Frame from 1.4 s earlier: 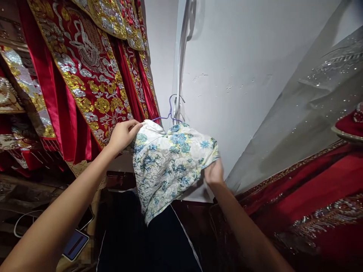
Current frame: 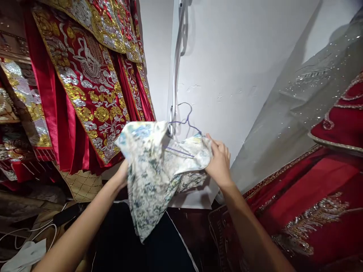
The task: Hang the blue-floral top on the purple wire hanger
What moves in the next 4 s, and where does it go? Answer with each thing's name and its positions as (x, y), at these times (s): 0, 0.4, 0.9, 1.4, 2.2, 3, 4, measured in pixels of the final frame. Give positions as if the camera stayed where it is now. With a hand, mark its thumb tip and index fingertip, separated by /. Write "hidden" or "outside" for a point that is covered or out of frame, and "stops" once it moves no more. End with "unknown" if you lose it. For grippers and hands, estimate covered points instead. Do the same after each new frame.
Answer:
blue-floral top: (156, 172) (160, 171) (160, 170) (158, 172) (160, 167) (163, 173) (167, 168)
purple wire hanger: (186, 125) (175, 128) (174, 129) (172, 129) (172, 127) (175, 130) (171, 127)
left hand: (135, 151)/(149, 154) (155, 188)/(152, 178) (157, 199)/(153, 185) (147, 198)/(139, 191) (161, 198)/(161, 201) (165, 135)/(171, 132) (148, 181)/(147, 182)
right hand: (200, 154)/(206, 135) (180, 168)/(177, 149) (168, 189)/(169, 194) (172, 197)/(175, 208) (180, 137)/(176, 141) (175, 150)/(170, 154) (178, 180)/(176, 188)

